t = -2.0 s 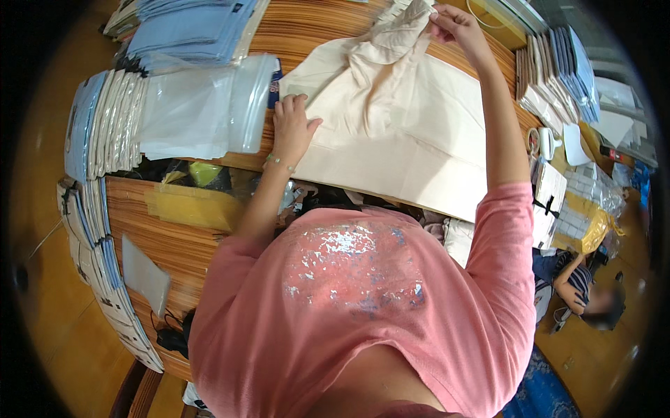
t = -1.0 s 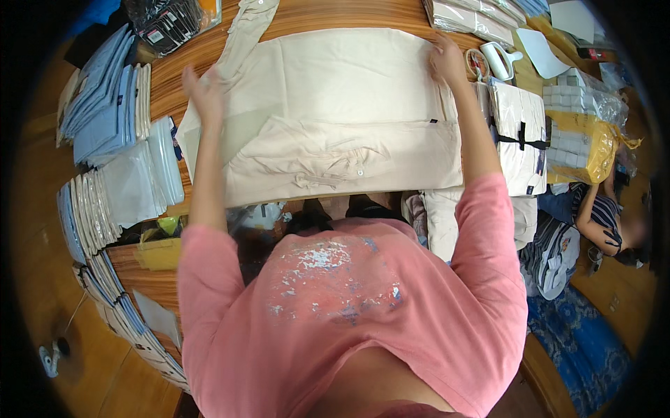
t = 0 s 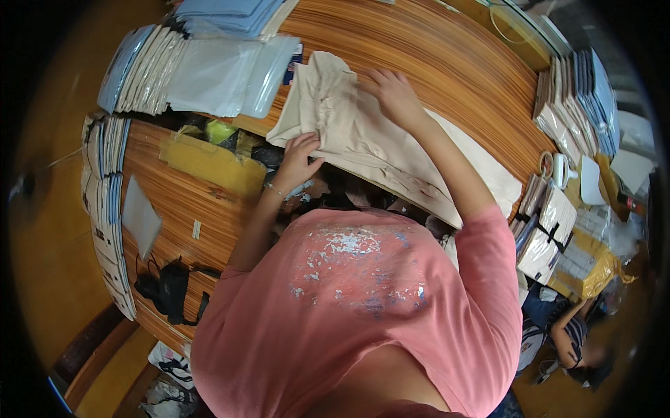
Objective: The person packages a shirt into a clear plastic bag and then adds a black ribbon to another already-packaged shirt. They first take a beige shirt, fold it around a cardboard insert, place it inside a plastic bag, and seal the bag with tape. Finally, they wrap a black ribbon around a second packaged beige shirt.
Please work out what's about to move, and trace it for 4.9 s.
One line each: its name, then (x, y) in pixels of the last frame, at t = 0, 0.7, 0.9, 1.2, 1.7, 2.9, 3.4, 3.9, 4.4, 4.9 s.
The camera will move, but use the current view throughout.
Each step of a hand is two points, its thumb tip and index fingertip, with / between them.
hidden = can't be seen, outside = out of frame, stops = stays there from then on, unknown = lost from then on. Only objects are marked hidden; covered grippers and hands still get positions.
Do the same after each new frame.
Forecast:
beige shirt: (382, 141) (383, 134) (395, 146) (402, 147) (416, 154) (420, 163) (416, 159) (394, 153) (406, 158) (388, 140)
left hand: (321, 158)/(319, 143) (365, 139)/(343, 144) (339, 122)/(331, 116) (319, 99)/(317, 94) (425, 183)/(430, 179) (451, 181)/(460, 163) (447, 172)/(448, 150) (444, 212)/(448, 186) (357, 142)/(364, 137) (335, 118)/(334, 115)
right hand: (383, 95)/(364, 86) (412, 212)/(414, 185) (452, 189)/(458, 176) (475, 164)/(477, 158) (492, 226)/(491, 221) (496, 206)/(499, 199) (478, 186)/(477, 176) (475, 168)/(458, 158) (425, 115)/(415, 102) (412, 93)/(412, 93)

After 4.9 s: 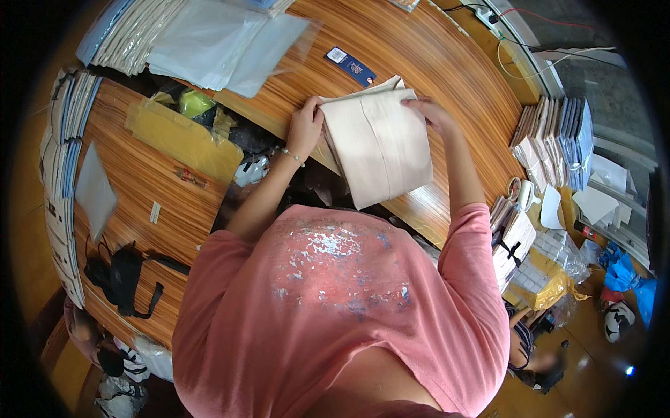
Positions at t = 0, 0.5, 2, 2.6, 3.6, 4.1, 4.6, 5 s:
beige shirt: (377, 143) (371, 136) (395, 152) stops
clear plastic bag: hidden hidden hidden hidden (224, 33) (224, 36) (236, 20) outside
left hand: (323, 111)/(323, 106) (309, 103)/(308, 104) (349, 168)/(343, 155) (404, 166)/(406, 161) (233, 20)/(223, 20) (223, 27)/(218, 29) (224, 30)/(222, 17) outside
right hand: (405, 101)/(404, 101) (389, 86)/(390, 77) (408, 209)/(414, 205) (419, 170)/(423, 157) (251, 92)/(250, 83) (222, 18)/(233, 12) outside outside

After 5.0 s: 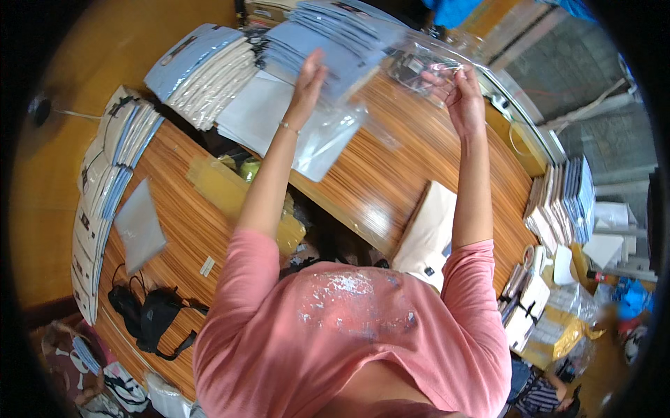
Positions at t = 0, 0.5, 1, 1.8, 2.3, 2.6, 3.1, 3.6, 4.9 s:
beige shirt: (431, 235) (431, 235) (431, 235) (431, 235) (431, 235) (431, 235) (427, 233) (443, 212) (466, 201)
clear plastic bag: (387, 73) (492, 158) (473, 168) (466, 166) (460, 160) (460, 168) (428, 224) (439, 216) (460, 210)
left hand: (328, 74)/(322, 60) (470, 134)/(460, 133) (458, 158)/(450, 147) (434, 169)/(436, 164) (427, 179)/(425, 171) (421, 195)/(419, 185) (385, 259)/(386, 252) (395, 242)/(392, 215) (433, 252)/(433, 244)
right hand: (460, 67)/(451, 67) (513, 176)/(506, 169) (501, 160)/(492, 157) (477, 208)/(474, 198) (467, 207)/(469, 202) (468, 221)/(468, 211) (438, 285)/(439, 273) (446, 266)/(448, 264) (449, 245)/(449, 237)

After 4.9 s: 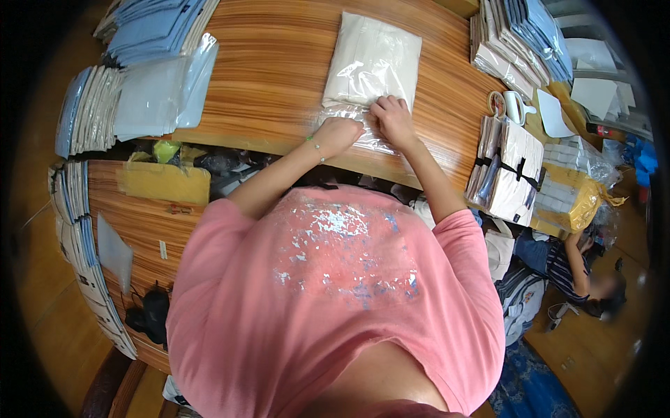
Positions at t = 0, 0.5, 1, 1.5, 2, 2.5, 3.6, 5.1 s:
beige shirt: (374, 63) (362, 53) (356, 57) (362, 66) (360, 74) stops
clear plastic bag: (372, 75) (363, 61) (357, 67) (361, 77) (361, 86) stops
left hand: (359, 134)/(358, 125) (365, 127)/(367, 111) (363, 134)/(367, 115) (346, 99)/(359, 87) (349, 103)/(362, 88) (347, 104)/(361, 89) (369, 129)/(388, 127) (367, 135)/(386, 129)
right hand: (378, 119)/(373, 110) (379, 93)/(375, 78) (373, 101)/(362, 87) (335, 135)/(329, 123) (315, 130)/(317, 125) (330, 138)/(330, 134) (334, 166)/(331, 149) (358, 168)/(357, 161)

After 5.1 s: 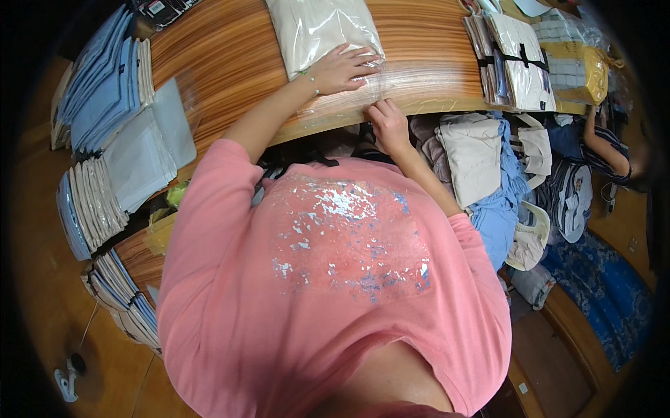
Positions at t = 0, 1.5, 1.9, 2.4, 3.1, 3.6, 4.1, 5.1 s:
beige shirt: (325, 31) (338, 46) (337, 43) (338, 42) (339, 41) (340, 41) (340, 39) (347, 35)
clear plastic bag: (328, 42) (338, 60) (337, 60) (339, 57) (339, 41) (340, 41) (340, 39) (347, 35)
left hand: (364, 82)/(379, 69) (360, 116)/(379, 106) (280, 107)/(290, 97) (300, 115)/(302, 102) (289, 57)/(289, 62) (290, 55)/(286, 58) (293, 54)/(285, 49) (305, 29)/(300, 31)
right hand: (372, 117)/(369, 111) (396, 106)/(388, 98) (395, 106)/(387, 99) (389, 107)/(387, 101) (393, 61)/(390, 61) (389, 60)/(388, 64) (387, 59)/(389, 61) (389, 46)/(390, 48)

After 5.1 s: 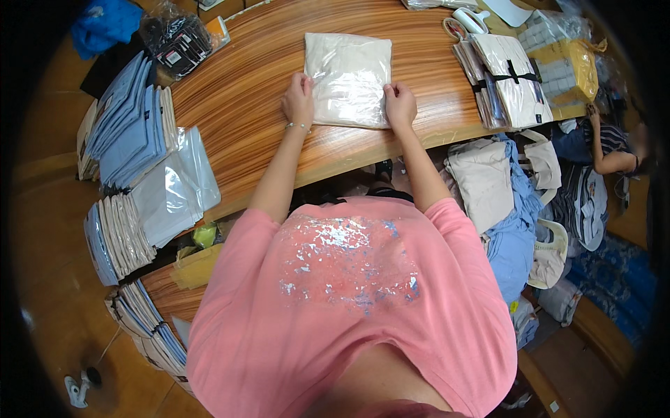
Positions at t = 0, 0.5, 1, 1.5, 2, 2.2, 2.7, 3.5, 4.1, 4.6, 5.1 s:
beige shirt: (349, 80) (346, 77) (341, 79) (341, 40) (352, 77) (350, 74) (350, 77) (348, 89) (355, 108) (341, 116) (330, 97)
clear plastic bag: (349, 80) (346, 77) (341, 79) (341, 40) (352, 77) (350, 74) (350, 77) (348, 89) (355, 108) (341, 116) (330, 97)
packaged beige shirts tied with black ribbon: (511, 78) (511, 78) (511, 78) (511, 78) (511, 78) (511, 78) (511, 78) (511, 78) (511, 78) (511, 78) (523, 64)
left hand: (310, 79)/(306, 80) (309, 88)/(306, 76) (304, 113)/(295, 90) (302, 27)/(290, 24) (339, 47)/(333, 37) (340, 46)/(334, 37) (338, 47)/(334, 38) (331, 55)/(317, 40) (296, 95)/(317, 96) (299, 103)/(305, 105) (284, 89)/(284, 86)
right hand: (388, 86)/(389, 88) (381, 87)/(387, 81) (387, 119)/(395, 96) (393, 19)/(389, 9) (342, 44)/(341, 33) (341, 42)/(340, 33) (340, 45)/(338, 37) (350, 49)/(358, 30) (395, 76)/(380, 77) (412, 85)/(418, 68) (516, 77)/(518, 60)

